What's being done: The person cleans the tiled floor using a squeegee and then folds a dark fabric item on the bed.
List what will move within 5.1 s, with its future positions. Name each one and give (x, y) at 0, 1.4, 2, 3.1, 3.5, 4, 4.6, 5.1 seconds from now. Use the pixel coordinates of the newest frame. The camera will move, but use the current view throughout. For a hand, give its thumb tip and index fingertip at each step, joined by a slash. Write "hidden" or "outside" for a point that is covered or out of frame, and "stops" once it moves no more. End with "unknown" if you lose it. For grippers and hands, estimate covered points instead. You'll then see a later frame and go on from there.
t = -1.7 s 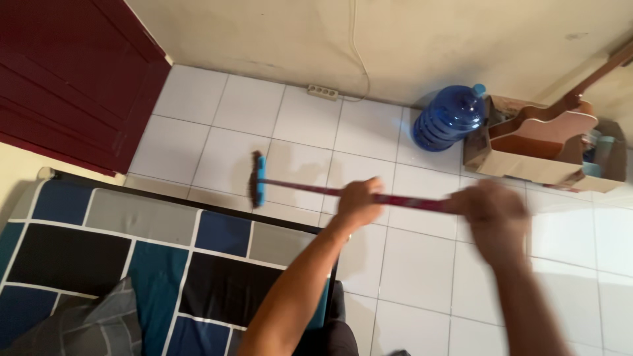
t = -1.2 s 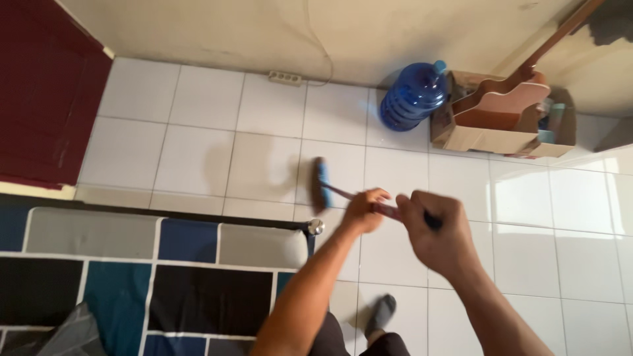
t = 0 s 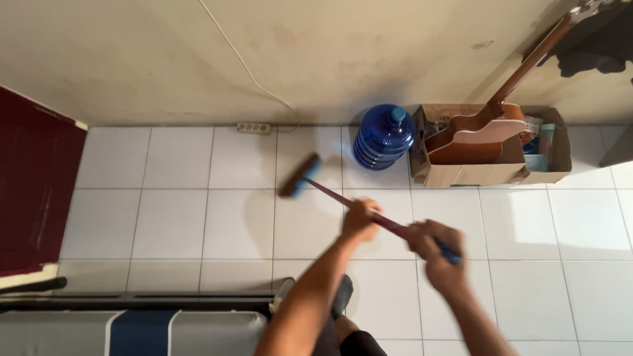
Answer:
broom with pink handle and blue head: (346, 202) (269, 90) (222, 151) outside outside (10, 80) outside outside
left hand: (378, 217)/(379, 214) (291, 146)/(300, 149) (235, 193)/(243, 192) outside outside (60, 133)/(69, 130) outside/(10, 126) (35, 159)/(50, 161)
right hand: (415, 232)/(412, 245) (288, 125)/(272, 145) (178, 205)/(170, 224) outside outside outside outside outside

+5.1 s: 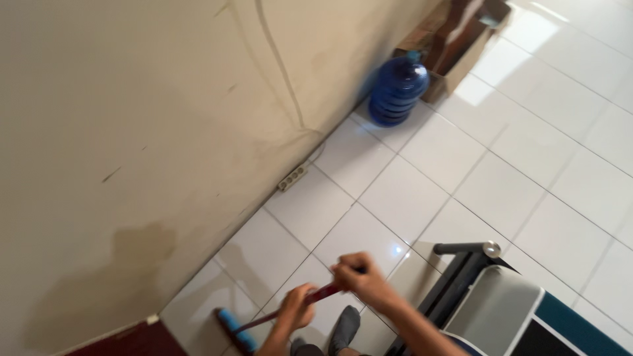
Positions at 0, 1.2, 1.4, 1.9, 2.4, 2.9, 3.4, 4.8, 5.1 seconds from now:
broom with pink handle and blue head: (277, 314) (394, 354) outside outside (409, 355) (512, 325) (561, 287) (401, 224) (414, 143)
left hand: (308, 301)/(317, 291) outside outside outside outside/(445, 355) (485, 318)/(479, 311) (554, 330)/(577, 323) (410, 235)/(415, 224) (421, 180)/(423, 180)
right hand: (334, 267)/(350, 285) outside outside (389, 334)/outside (472, 298)/(451, 322) outside outside (399, 229)/(412, 256) (397, 166)/(409, 181)

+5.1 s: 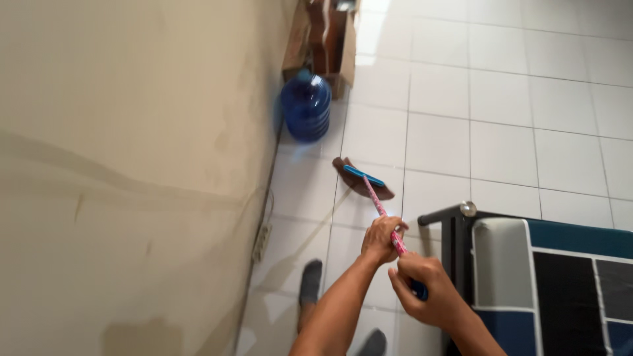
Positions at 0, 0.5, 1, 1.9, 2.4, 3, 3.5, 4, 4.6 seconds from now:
broom with pink handle and blue head: (382, 212) (311, 102) (332, 101) (480, 273) outside outside (467, 159) (477, 112) (504, 48)
left hand: (404, 231)/(405, 229) (367, 123)/(361, 126) (355, 132)/(362, 127) (552, 350)/(519, 336) outside outside (454, 187)/(439, 180) (453, 138)/(449, 135) (506, 93)/(501, 90)
right hand: (392, 271)/(415, 286) (408, 61)/(398, 99) (359, 104)/(360, 118) outside outside outside (519, 122)/(489, 153) (529, 76)/(505, 102) (566, 66)/(547, 78)

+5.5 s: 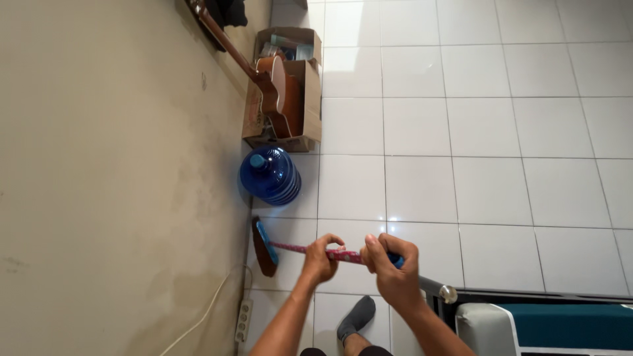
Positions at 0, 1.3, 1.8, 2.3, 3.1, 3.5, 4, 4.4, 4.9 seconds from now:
broom with pink handle and blue head: (305, 250) (339, 81) (395, 143) (389, 83) (577, 173) (576, 126) outside outside outside
left hand: (342, 246)/(340, 244) (387, 125)/(376, 124) (396, 179)/(410, 180) (389, 133)/(394, 134) (575, 194)/(587, 185) (533, 145)/(537, 146) outside (620, 141)/(622, 137) (632, 84)/(612, 80)
right hand: (369, 234)/(379, 263) (390, 40)/(401, 49) (407, 84)/(398, 109) (406, 96)/(397, 123) outside outside outside outside outside

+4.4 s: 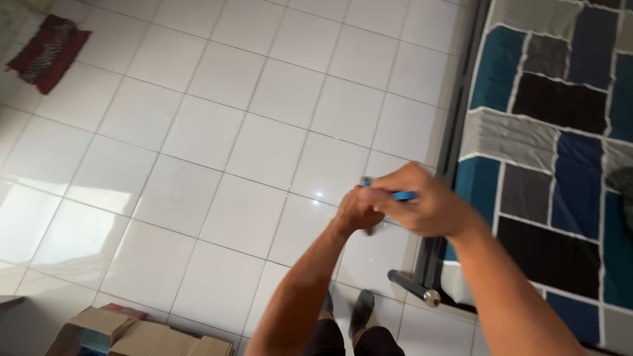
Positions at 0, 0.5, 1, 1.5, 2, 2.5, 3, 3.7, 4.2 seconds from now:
broom with pink handle and blue head: (381, 196) (295, 188) (482, 101) (434, 85) outside outside outside outside outside
left hand: (389, 210)/(384, 204) (338, 178)/(326, 190) (484, 115)/(486, 109) (408, 112)/(404, 115) (492, 33)/(490, 37) (442, 12)/(435, 15) outside/(414, 4) outside outside
right hand: (366, 199)/(385, 221) (384, 151)/(393, 183) (471, 59)/(493, 87) (494, 23)/(496, 57) outside outside outside outside outside

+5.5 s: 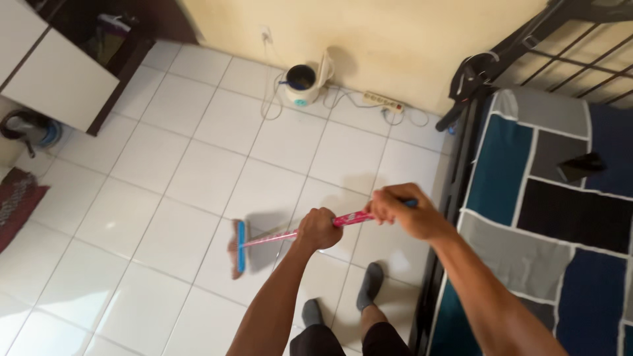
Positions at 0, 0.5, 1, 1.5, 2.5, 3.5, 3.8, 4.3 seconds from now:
broom with pink handle and blue head: (296, 234) (500, 135) (448, 144) (385, 125) outside (249, 11) (175, 77) outside
left hand: (335, 223)/(328, 228) (502, 152)/(488, 146) (437, 160)/(428, 166) (424, 123)/(420, 123) (356, 17)/(356, 27) (260, 39)/(256, 47) (217, 87)/(215, 89) outside
right hand: (375, 190)/(389, 218) (534, 130)/(531, 144) (484, 110)/(482, 135) (501, 60)/(511, 89) outside outside (200, 13)/(210, 29) outside

